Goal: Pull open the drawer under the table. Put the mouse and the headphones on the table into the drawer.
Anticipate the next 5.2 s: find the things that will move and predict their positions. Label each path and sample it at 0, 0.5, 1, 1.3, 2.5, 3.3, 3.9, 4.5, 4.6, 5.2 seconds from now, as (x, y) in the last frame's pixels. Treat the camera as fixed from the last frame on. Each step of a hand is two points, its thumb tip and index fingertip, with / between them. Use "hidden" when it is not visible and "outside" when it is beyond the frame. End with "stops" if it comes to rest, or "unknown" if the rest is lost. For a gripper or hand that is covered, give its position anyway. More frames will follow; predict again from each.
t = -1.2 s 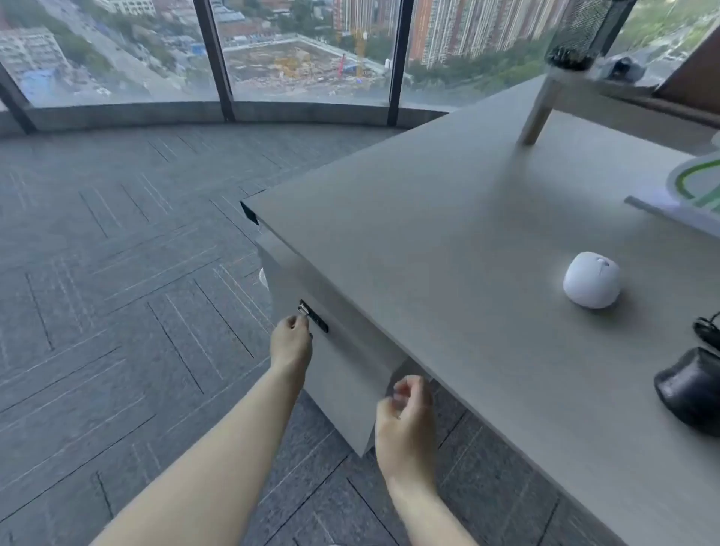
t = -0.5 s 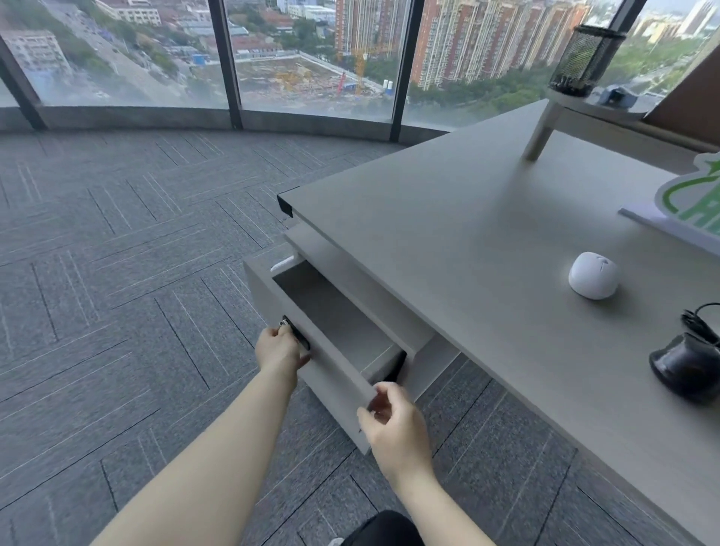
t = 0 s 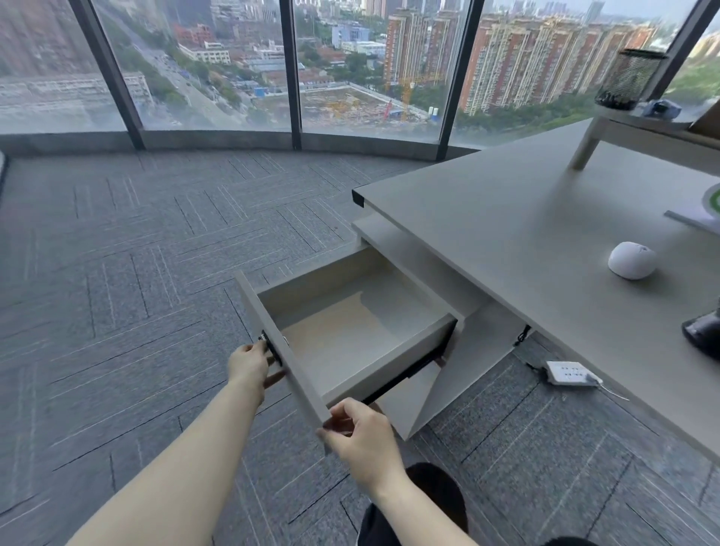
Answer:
gray desk drawer: (343, 334) (332, 345) (342, 329) stops
white wireless mouse: (632, 260) (632, 260) (632, 260) (632, 260) (332, 233) (324, 335) (321, 342) stops
black wired mouse: (704, 334) (704, 334) (717, 327) outside (461, 203) (371, 351) (376, 341) stops
white wireless mouse: hidden hidden outside outside outside outside outside outside outside (532, 225)
left hand: (266, 344)/(270, 343) (219, 363)/(226, 368) (502, 274)/(505, 258) (648, 278)/(634, 243) (348, 244)/(323, 221) (335, 334)/(315, 328) (605, 260)/(609, 249) outside outside (548, 228)/(550, 207)
right hand: (317, 433)/(323, 427) (298, 450)/(296, 432) (667, 309)/(688, 279) (678, 308)/outside (438, 207)/(443, 165) (360, 339)/(366, 327) outside/(719, 263) outside outside (717, 224)/outside

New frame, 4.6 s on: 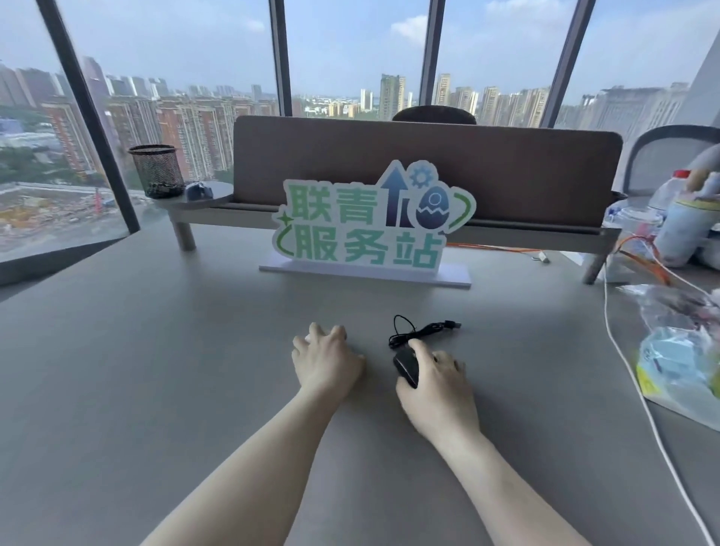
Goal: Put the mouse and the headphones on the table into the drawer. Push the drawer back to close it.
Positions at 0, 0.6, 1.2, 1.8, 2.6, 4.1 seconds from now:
white wireless mouse: (310, 350) outside hidden hidden outside hidden
black wired mouse: (411, 367) outside outside outside outside hidden
left hand: (354, 354)/(343, 338) outside outside outside unknown
right hand: (406, 376)/(414, 339) outside outside outside unknown

